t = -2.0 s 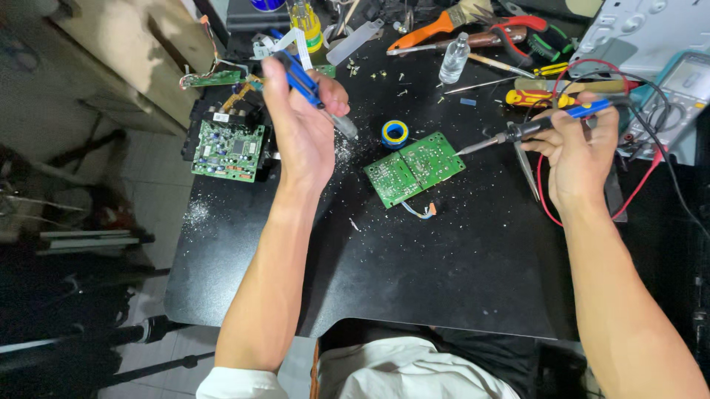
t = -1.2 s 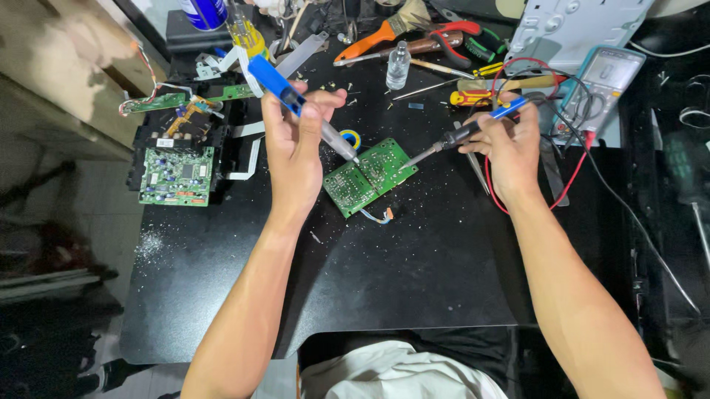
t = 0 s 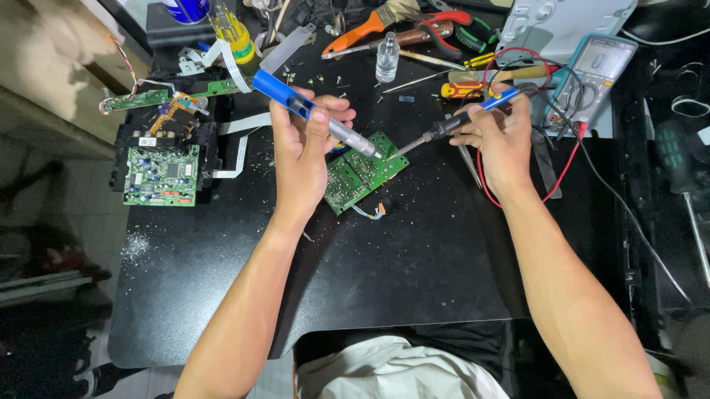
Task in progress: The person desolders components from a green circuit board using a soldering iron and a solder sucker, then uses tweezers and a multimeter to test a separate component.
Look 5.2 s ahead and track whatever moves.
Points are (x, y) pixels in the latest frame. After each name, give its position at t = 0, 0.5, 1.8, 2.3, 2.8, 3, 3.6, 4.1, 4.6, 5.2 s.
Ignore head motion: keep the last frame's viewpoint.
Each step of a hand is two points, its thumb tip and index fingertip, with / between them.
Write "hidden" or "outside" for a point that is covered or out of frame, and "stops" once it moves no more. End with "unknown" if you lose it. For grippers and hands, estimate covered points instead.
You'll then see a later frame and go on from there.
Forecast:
blue and black soldering iron: (455, 123) (456, 123) (487, 95) (490, 93) (471, 75) (431, 75) (503, 104) (414, 101) (386, 124) (495, 79)
blue and silver solder sucker: (314, 114) (318, 115) (329, 141) (346, 153) (293, 172) (217, 194) (191, 233) (159, 286) (166, 282) (203, 212)
green circuit board with orange component side: (363, 173) (363, 173) (373, 167) (374, 170) (317, 199) stops
left hand: (320, 107)/(312, 93) (324, 110)/(315, 94) (358, 185)/(342, 133) (362, 184)/(350, 144) (303, 182)/(285, 160) (238, 208)/(237, 191) (214, 225)/(224, 208) (171, 284)/(176, 263) (188, 288)/(190, 265) (227, 217)/(231, 196)
right hand: (476, 110)/(495, 86) (477, 108)/(496, 84) (522, 88)/(514, 86) (530, 86)/(521, 86) (499, 69)/(499, 61) (461, 73)/(464, 58) (529, 103)/(533, 96) (403, 102)/(410, 95) (371, 123)/(379, 114) (383, 100)/(375, 102)

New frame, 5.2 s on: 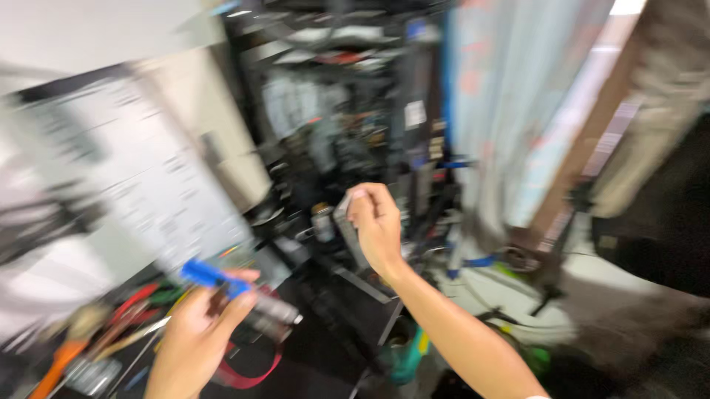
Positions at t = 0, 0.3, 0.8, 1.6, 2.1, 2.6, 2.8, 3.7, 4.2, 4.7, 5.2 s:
blue and silver solder sucker: (238, 292) (305, 187) (392, 160) (399, 207) stops
green circuit board with orange component side: (323, 276) (323, 276) (375, 213) (381, 126) (381, 151) (371, 147) (369, 153) (368, 156) (369, 155) (370, 156) (364, 162)
silver metal tweezers: hidden hidden hidden hidden (482, 103) (493, 64) (485, 70) (477, 78) (477, 82) (469, 78) (455, 75)
left hand: (245, 301)/(248, 282) (327, 186)/(325, 176) (371, 250)/(369, 192) (370, 156)/(367, 93) (347, 169)/(379, 115) (344, 170)/(365, 106) (347, 173)/(367, 107) (347, 170)/(366, 112) (348, 168)/(365, 110) (350, 164)/(364, 113) (342, 155)/(376, 134)
right hand: (369, 189)/(363, 191) (330, 219)/(327, 190) (394, 185)/(401, 166) (426, 204)/(421, 191) (502, 89)/(500, 64) (523, 58)/(538, 26) (504, 66)/(528, 30) (499, 68)/(523, 29) (498, 71)/(525, 32) (477, 81)/(513, 26) (455, 80)/(478, 25)

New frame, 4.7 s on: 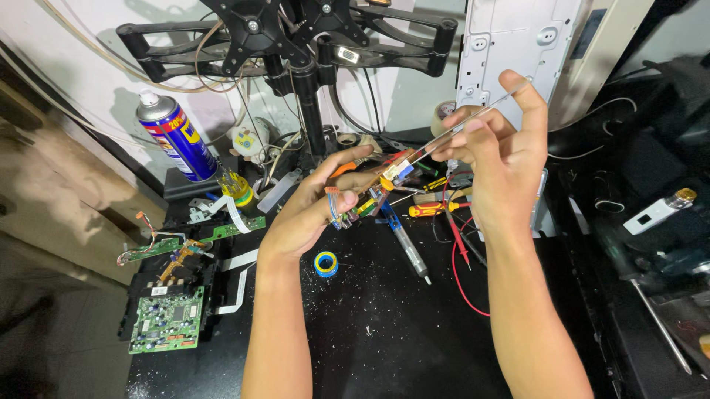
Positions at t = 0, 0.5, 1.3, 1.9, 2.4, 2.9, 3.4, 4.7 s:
silver metal tweezers: (468, 122) (455, 119) (459, 119) (458, 125) (456, 123) (453, 129) stops
left hand: (357, 199)/(369, 150) (350, 190)/(380, 169) stops
right hand: (475, 123)/(506, 75) (455, 122)/(474, 73) (467, 116)/(482, 74) (458, 116)/(471, 83) (450, 120)/(464, 84) (453, 121)/(463, 99) (447, 126)/(458, 104) (447, 122)/(456, 111)

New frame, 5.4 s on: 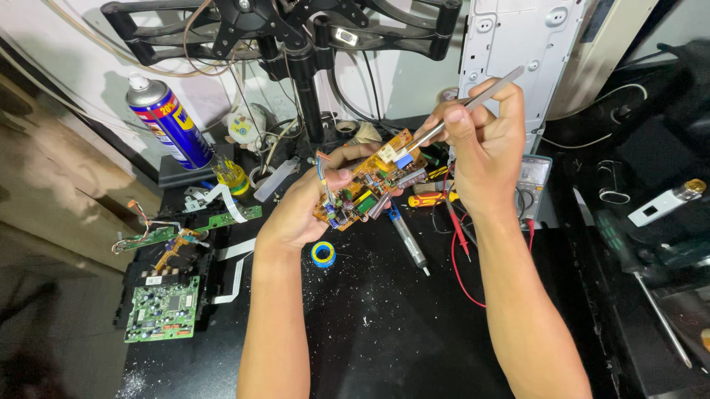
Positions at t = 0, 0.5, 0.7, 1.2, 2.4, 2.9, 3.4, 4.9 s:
green circuit board with orange component side: (372, 181) (371, 178) (372, 179) (369, 150) (373, 130) (375, 127) (374, 127) (382, 131)
silver metal tweezers: (461, 111) (463, 113) (463, 113) (481, 106) (482, 96) (490, 96) (493, 97) (512, 95)
left hand: (350, 173)/(383, 154) (350, 169)/(383, 155) (350, 172)/(380, 154) (360, 186)/(353, 128) (372, 179)/(361, 119) (372, 176)/(363, 119) (373, 175)/(367, 121) (384, 181)/(369, 119)
right hand: (454, 108)/(473, 94) (452, 110)/(477, 103) (455, 111)/(478, 100) (472, 108)/(489, 95) (475, 97)/(489, 75) (477, 96)/(495, 85) (478, 97)/(502, 89) (495, 96)/(522, 77)

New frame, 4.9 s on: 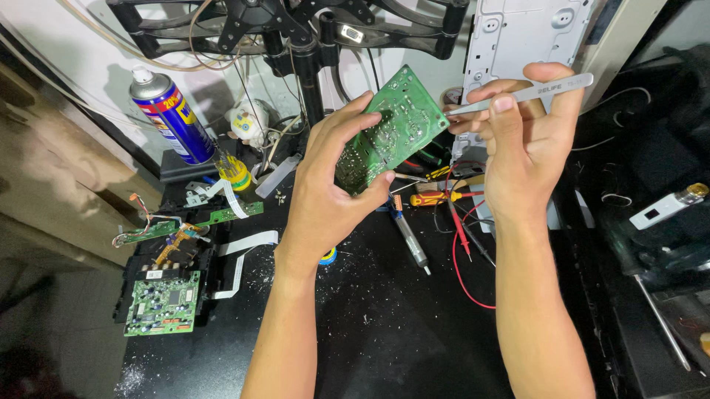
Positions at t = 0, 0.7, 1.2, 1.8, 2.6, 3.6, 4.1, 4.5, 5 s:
green circuit board with orange component side: (388, 130) (390, 135) (374, 132) (366, 170) (381, 143) (388, 118) (389, 116) (388, 117) (367, 140)
silver metal tweezers: (518, 95) (520, 97) (514, 96) (487, 103) (529, 88) (550, 88) (549, 88) (550, 89) (556, 91)
small white component: hidden hidden (425, 128) (416, 142) (450, 117) (477, 103) stops
left hand: (389, 179)/(376, 117) (385, 182)/(380, 126) (342, 138)/(365, 113) (334, 160)/(375, 137) (370, 183)/(386, 139) (390, 178)/(408, 135) (386, 177)/(402, 140) (386, 178)/(399, 135) (374, 182)/(383, 132)
right hand: (501, 96)/(528, 78) (496, 97)/(530, 66) (502, 92)/(535, 66) (485, 96)/(509, 68) (525, 88)/(544, 59) (556, 82)/(565, 63) (557, 84)/(566, 62) (555, 85)/(565, 65) (562, 90)/(569, 66)

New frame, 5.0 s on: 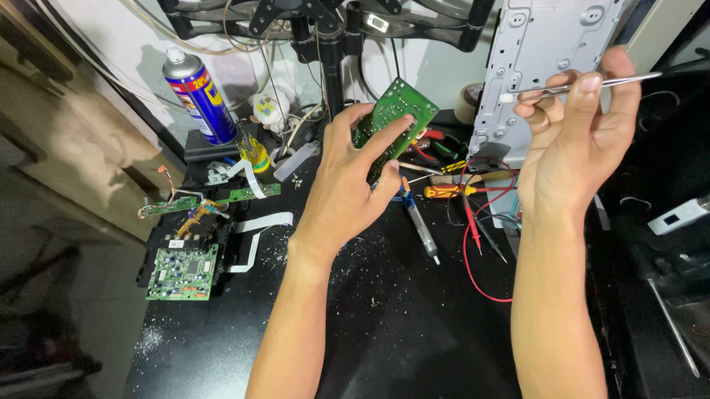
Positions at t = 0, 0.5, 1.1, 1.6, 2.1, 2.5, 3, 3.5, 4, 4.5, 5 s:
green circuit board with orange component side: (393, 124) (381, 182) (381, 212) (373, 216) stops
silver metal tweezers: (585, 86) (591, 89) (515, 100) (461, 116) (470, 119) (416, 167) (428, 195) (438, 219) stops
small white component: (506, 98) (507, 99) (433, 140) (394, 160) (374, 151) (369, 151) (371, 144) (368, 146) (351, 152) (348, 128) (335, 141)
left hand: (395, 168)/(408, 118) (383, 199)/(382, 166) (372, 236)/(376, 193) (402, 178)/(396, 151) (376, 161)/(375, 147) (369, 157)/(370, 144) (368, 148)/(368, 140) (374, 157)/(371, 138) (335, 127)/(351, 157) (352, 135)/(346, 123) (321, 121)/(339, 145)
right hand: (590, 86)/(599, 63) (594, 91)/(606, 62) (506, 99)/(526, 64) (447, 118)/(472, 87) (470, 111)/(486, 87) (415, 178)/(416, 175) (430, 212)/(434, 197) (436, 202)/(438, 189) (572, 168)/(580, 166) (562, 179)/(563, 165) (564, 177)/(564, 164)

